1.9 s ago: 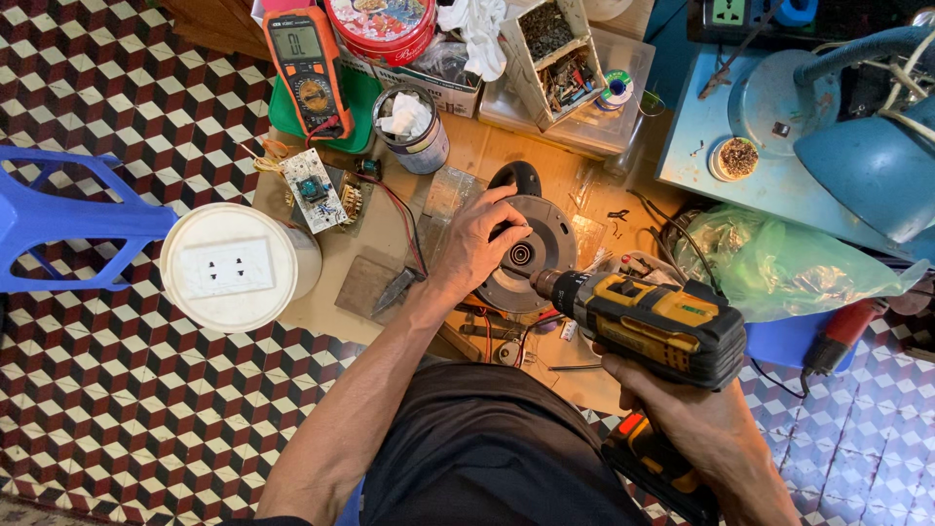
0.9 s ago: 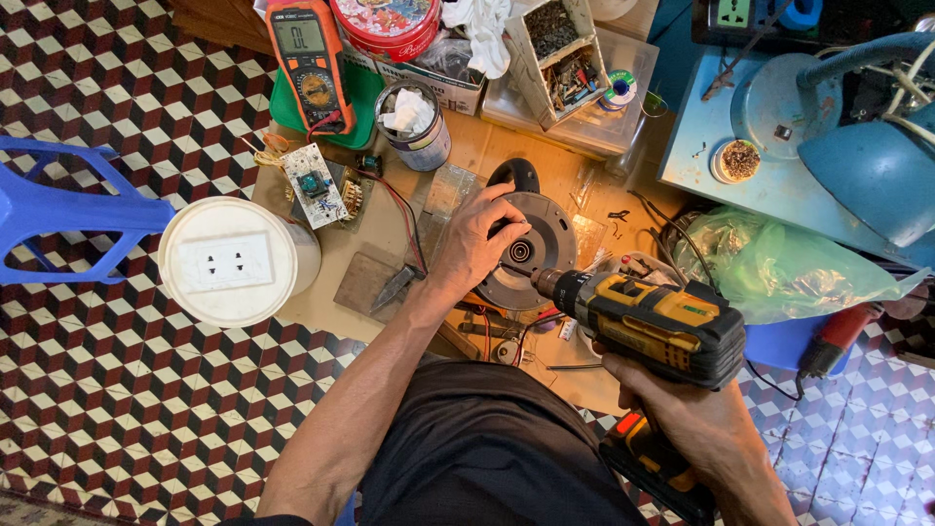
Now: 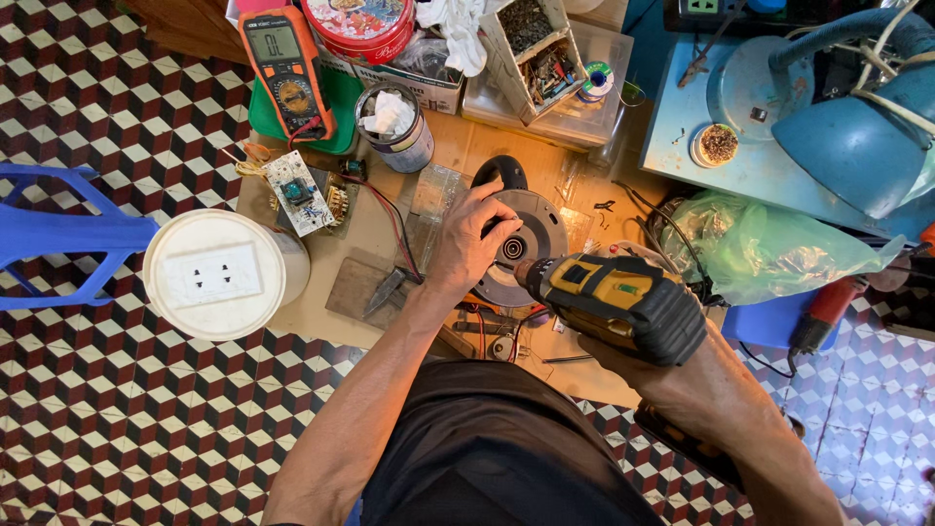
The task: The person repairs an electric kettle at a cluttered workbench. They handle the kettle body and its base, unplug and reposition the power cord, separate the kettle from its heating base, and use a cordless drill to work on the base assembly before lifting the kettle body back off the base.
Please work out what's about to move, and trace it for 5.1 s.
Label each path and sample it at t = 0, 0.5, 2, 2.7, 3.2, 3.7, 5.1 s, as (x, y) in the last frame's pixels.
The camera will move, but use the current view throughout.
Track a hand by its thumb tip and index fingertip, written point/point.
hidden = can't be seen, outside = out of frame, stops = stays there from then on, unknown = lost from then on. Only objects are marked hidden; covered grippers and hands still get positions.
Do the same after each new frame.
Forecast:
yellow and black cordless drill: (622, 310) (629, 314) (679, 290) (709, 513) (651, 414) (664, 408) (664, 408)
stainless steel kettle body: (513, 237) (513, 237) (510, 239) (475, 243) (456, 237) (474, 248) (504, 248)
round black plastic kettle base cover: (516, 248) (516, 249) (510, 251) (475, 253) (455, 246) (475, 258) (578, 268)
left hand: (517, 224)/(508, 219) (517, 227)/(508, 221) (515, 233)/(508, 225) (471, 228)/(463, 217) (448, 223)/(438, 213) (471, 230)/(461, 224) (419, 227)/(418, 225)
right hand: (579, 340)/(575, 292) (582, 348)/(581, 302) (632, 314)/(634, 301) (699, 503)/(701, 477) (661, 398)/(656, 377) (642, 379)/(647, 373) (580, 294)/(561, 291)

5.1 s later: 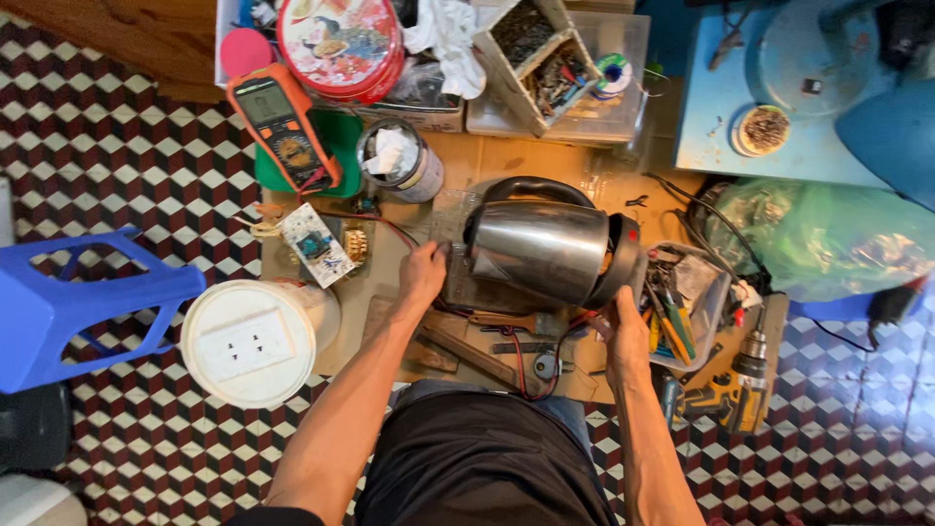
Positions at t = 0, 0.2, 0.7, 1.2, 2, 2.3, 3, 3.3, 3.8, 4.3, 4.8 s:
stainless steel kettle body: (538, 251) (539, 249) (531, 239) (513, 218) (515, 225) (513, 225) (510, 227) (507, 229) (504, 228) (500, 224) (530, 248)
round black plastic kettle base cover: (621, 262) (618, 260) (625, 263) (613, 265) (607, 275) (609, 274) (615, 274) (615, 276) (623, 272) (674, 241) (660, 207)
left hand: (447, 242)/(445, 239) (459, 223)/(450, 213) (599, 279)/(563, 213) (538, 236)/(544, 198) (551, 252)/(564, 220) (551, 259)/(572, 220) (610, 251)/(599, 250) (602, 257)/(596, 252) (598, 248)/(612, 244) (556, 246)/(579, 200) (503, 211)/(505, 184)
right hand: (627, 291)/(605, 287) (625, 280)/(627, 269) (636, 269)/(645, 263) (649, 265)/(646, 262) (643, 276)/(640, 271) (635, 268)/(641, 260) (638, 270)/(647, 257) (638, 273)/(650, 257) (640, 266)/(655, 248) (715, 273)/(722, 266) (574, 275)/(564, 261)

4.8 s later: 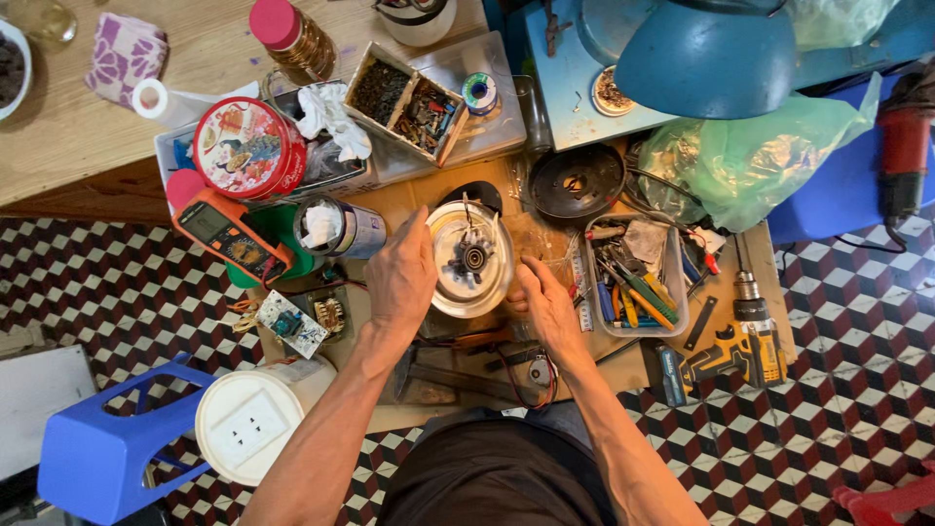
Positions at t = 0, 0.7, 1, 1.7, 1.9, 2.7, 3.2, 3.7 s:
stainless steel kettle body: (466, 259) (491, 261) (488, 258) (476, 272) (474, 279) (490, 285) (499, 274) (504, 272)
left hand: (427, 233)/(422, 209) (451, 261)/(436, 236) (483, 284)/(460, 253) (459, 295)/(445, 268) (459, 303)/(446, 278) (475, 312)/(464, 281) (498, 304)/(476, 270) (512, 304)/(480, 266)
right hand: (525, 270)/(521, 260) (541, 264)/(536, 239) (535, 260)/(535, 232) (518, 272)/(525, 252) (506, 268)/(527, 257) (524, 267)/(542, 260) (536, 257)/(547, 252) (541, 254)/(550, 250)

